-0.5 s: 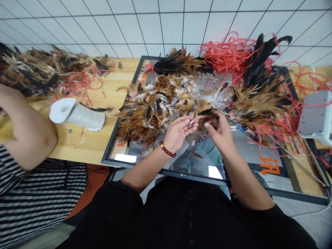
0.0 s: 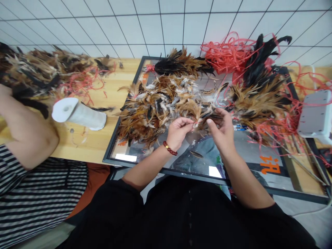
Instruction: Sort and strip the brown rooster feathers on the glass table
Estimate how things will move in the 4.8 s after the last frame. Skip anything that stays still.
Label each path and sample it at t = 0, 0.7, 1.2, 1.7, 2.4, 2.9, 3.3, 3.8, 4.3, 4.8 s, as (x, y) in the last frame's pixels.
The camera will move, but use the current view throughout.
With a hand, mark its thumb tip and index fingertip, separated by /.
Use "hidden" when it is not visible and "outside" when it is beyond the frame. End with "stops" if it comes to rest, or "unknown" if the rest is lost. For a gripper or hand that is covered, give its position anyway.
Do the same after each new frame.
small bunch of brown and black feathers: (206, 119) (201, 116) (243, 108) hidden hidden hidden hidden hidden hidden hidden
small bunch of golden-brown feathers: hidden hidden hidden hidden hidden hidden hidden (182, 107) (191, 114) (189, 109)
left hand: (196, 125)/(193, 123) (200, 126)/(197, 126) (194, 122)/(196, 120) (199, 126)/(202, 126) (197, 119)/(196, 116) (196, 125)/(204, 123) (193, 117)/(197, 115) (187, 111)/(188, 107) (198, 119)/(193, 114) (198, 117)/(192, 116)
right hand: (206, 121)/(214, 110) (203, 123)/(204, 127) (228, 112)/(227, 117) unknown

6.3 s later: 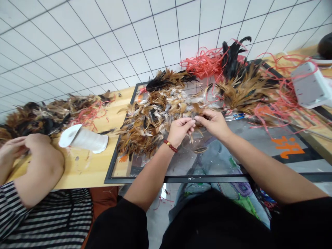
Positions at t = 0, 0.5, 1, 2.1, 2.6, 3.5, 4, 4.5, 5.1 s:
small bunch of golden-brown feathers: (191, 113) (181, 109) (180, 109) (182, 110) (183, 112) (185, 113) (182, 111) (183, 111) (172, 109)
left hand: (198, 120)/(194, 123) (188, 113)/(186, 116) (187, 113)/(183, 117) (192, 117)/(189, 121) (192, 118)/(188, 123) (196, 121)/(192, 125) (193, 119)/(190, 121) (191, 117)/(188, 120) (179, 111)/(177, 115)
right hand: (193, 117)/(198, 121) (198, 113)/(199, 117) (190, 117)/(188, 111) (193, 116)/(194, 117) (191, 124)/(192, 123) (193, 121)/(194, 121) (194, 118)/(196, 120) (191, 123)/(195, 125) (198, 115)/(197, 117)

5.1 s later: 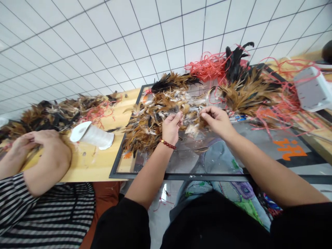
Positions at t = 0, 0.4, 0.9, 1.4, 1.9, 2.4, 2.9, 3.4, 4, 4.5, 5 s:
small bunch of golden-brown feathers: (175, 109) (175, 108) (188, 110) (183, 110) (184, 113) (185, 112) (186, 113) (197, 117) (169, 105) (182, 109) (190, 113)
left hand: (182, 111)/(180, 115) (183, 112)/(181, 117) (197, 120)/(191, 127) (192, 116)/(189, 124) (196, 120)/(191, 128) (195, 119)/(191, 125) (199, 121)/(195, 127) (202, 125)/(198, 131) (178, 108)/(178, 114) (193, 116)/(192, 120) (200, 122)/(198, 128)
right hand: (200, 116)/(199, 117) (201, 116)/(201, 115) (203, 115)/(202, 117) (204, 116)/(201, 120) (200, 118)/(198, 112) (198, 119)/(196, 122) (201, 115)/(199, 111) (195, 119)/(197, 121) (194, 134)/(195, 136) (197, 116)/(203, 118) (195, 118)/(198, 123)

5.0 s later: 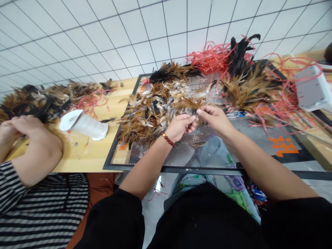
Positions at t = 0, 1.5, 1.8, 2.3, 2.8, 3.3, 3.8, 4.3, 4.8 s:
small bunch of golden-brown feathers: (190, 105) (187, 104) (192, 110) (184, 102) (183, 101) (192, 105) (197, 108) (202, 111) (183, 102)
left hand: (200, 116)/(197, 121) (196, 115)/(194, 121) (198, 116)/(195, 122) (193, 110)/(189, 117) (192, 111)/(192, 116) (195, 115)/(196, 119) (201, 118)/(199, 125) (201, 120)/(201, 125) (193, 109)/(194, 114)
right hand: (196, 111)/(198, 116) (197, 117)/(195, 119) (195, 118)/(198, 120) (192, 121)/(194, 113) (197, 112)/(202, 113) (196, 113)/(202, 115) (196, 117)/(200, 121) (195, 116)/(199, 117) (192, 117)/(199, 97)

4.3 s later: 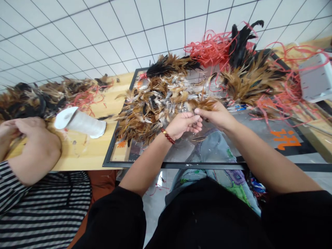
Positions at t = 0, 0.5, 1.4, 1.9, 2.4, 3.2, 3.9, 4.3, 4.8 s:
small bunch of golden-brown feathers: (201, 106) (182, 97) (172, 90) (178, 94) (155, 87) (182, 97) (191, 99) (196, 101) (199, 103)
left hand: (201, 115)/(201, 120) (193, 104)/(194, 109) (178, 98)/(180, 101) (188, 102)/(187, 105) (166, 90)/(169, 95) (194, 105)/(187, 112) (197, 108)/(194, 112) (198, 109)/(193, 114) (193, 113)/(193, 118)
right hand: (194, 111)/(198, 112) (192, 112)/(198, 91) (199, 123)/(195, 125) (190, 110)/(195, 114) (189, 116)/(187, 118) (204, 100)/(204, 100) (194, 107)/(201, 111) (195, 109)/(199, 109) (197, 108)/(201, 112)

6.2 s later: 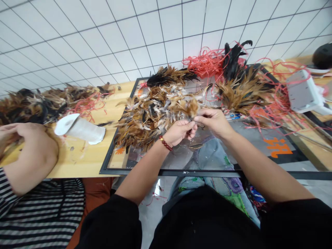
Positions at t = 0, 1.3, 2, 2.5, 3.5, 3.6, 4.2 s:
small bunch of golden-brown feathers: (190, 109) (187, 102) (194, 112) (179, 108) (178, 107) (180, 107) (202, 116)
left hand: (198, 122)/(195, 130) (194, 116)/(192, 121) (196, 120)/(197, 125) (189, 116)/(192, 118) (190, 115)/(190, 118) (192, 116)/(192, 119) (203, 127)/(203, 133)
right hand: (193, 119)/(197, 121) (189, 122)/(193, 106) (191, 120)/(194, 117) (189, 122)/(196, 99) (190, 123)/(192, 120) (191, 122)/(194, 119) (195, 121)/(201, 122)

